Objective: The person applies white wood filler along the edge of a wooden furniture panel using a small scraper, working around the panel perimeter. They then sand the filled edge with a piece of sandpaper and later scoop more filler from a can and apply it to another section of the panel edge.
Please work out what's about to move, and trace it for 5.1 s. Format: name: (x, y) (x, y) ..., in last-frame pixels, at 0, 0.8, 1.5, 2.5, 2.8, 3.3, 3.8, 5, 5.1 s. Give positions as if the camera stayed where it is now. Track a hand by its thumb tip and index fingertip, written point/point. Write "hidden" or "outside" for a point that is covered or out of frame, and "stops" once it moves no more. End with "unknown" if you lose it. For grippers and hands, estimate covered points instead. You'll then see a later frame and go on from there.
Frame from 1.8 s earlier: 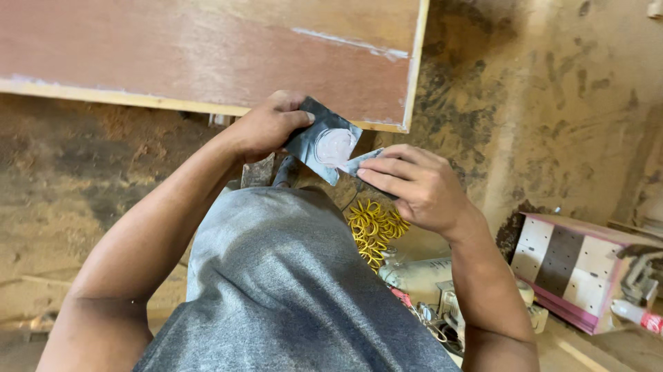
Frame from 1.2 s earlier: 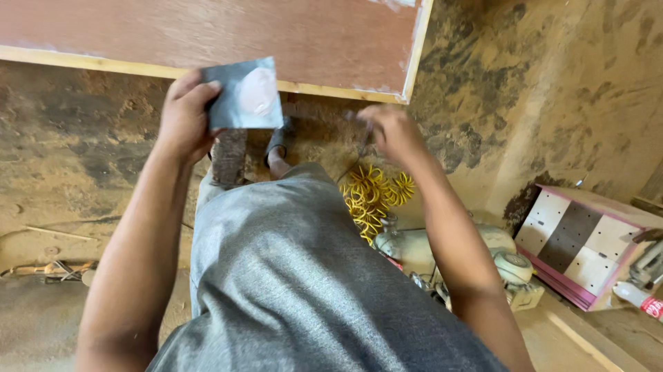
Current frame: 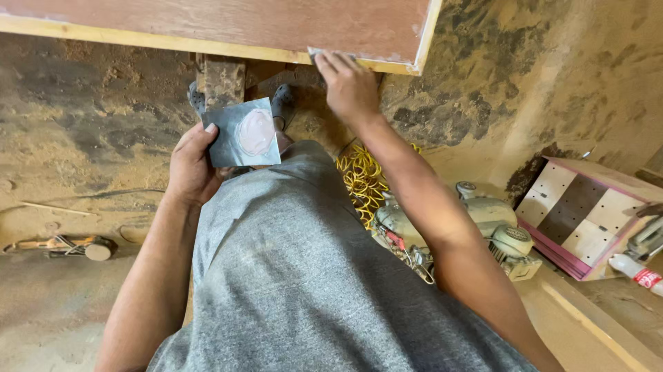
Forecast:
metal plate with white filler: (241, 134) (212, 140) (244, 110) (206, 130) (192, 129) (176, 134) (142, 135) (100, 137) (104, 134)
small metal scraper: (320, 58) (301, 61) (265, 129) (288, 64) (258, 54) (216, 50) (169, 67) (177, 57) (215, 46)
left hand: (212, 127)/(231, 122) (185, 137)/(197, 140) (225, 98)/(238, 99) (190, 124)/(199, 124) (176, 123)/(188, 122) (158, 128)/(170, 129) (124, 131)/(135, 127) (79, 130)/(90, 131) (85, 127)/(96, 129)
right hand: (328, 68)/(314, 55) (297, 76)/(287, 57) (301, 133)/(263, 128) (304, 73)/(283, 56) (269, 68)/(247, 48) (223, 65)/(199, 41) (169, 68)/(147, 44) (198, 62)/(175, 46) (223, 66)/(201, 46)

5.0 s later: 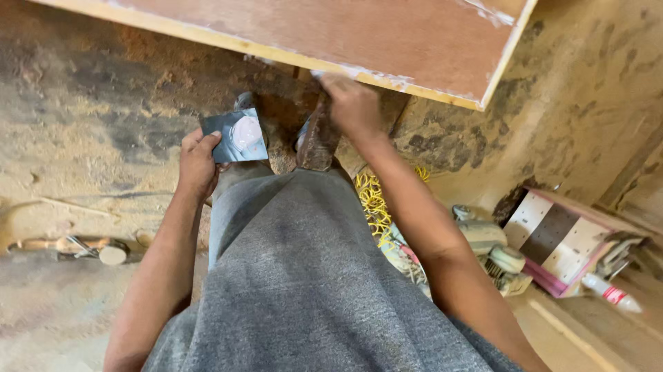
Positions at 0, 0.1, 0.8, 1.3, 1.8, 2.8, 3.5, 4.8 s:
metal plate with white filler: (234, 136) (239, 134) (296, 134) (300, 142) (283, 133) (170, 110) (142, 95) (309, 29)
small metal scraper: (323, 76) (357, 72) (401, 98) (420, 92) (375, 98) (271, 53) (257, 60) (329, 30)
left hand: (218, 129)/(227, 130) (225, 126)/(234, 129) (284, 125)/(293, 128) (287, 133)/(293, 134) (268, 125)/(275, 129) (151, 95)/(164, 96) (119, 77)/(134, 76) (293, 11)/(300, 18)
right hand: (341, 83)/(324, 67) (358, 88)/(344, 70) (409, 97)/(397, 83) (417, 104)/(409, 87) (386, 111)/(372, 95) (272, 67)/(253, 40) (267, 68)/(247, 45) (344, 42)/(324, 23)

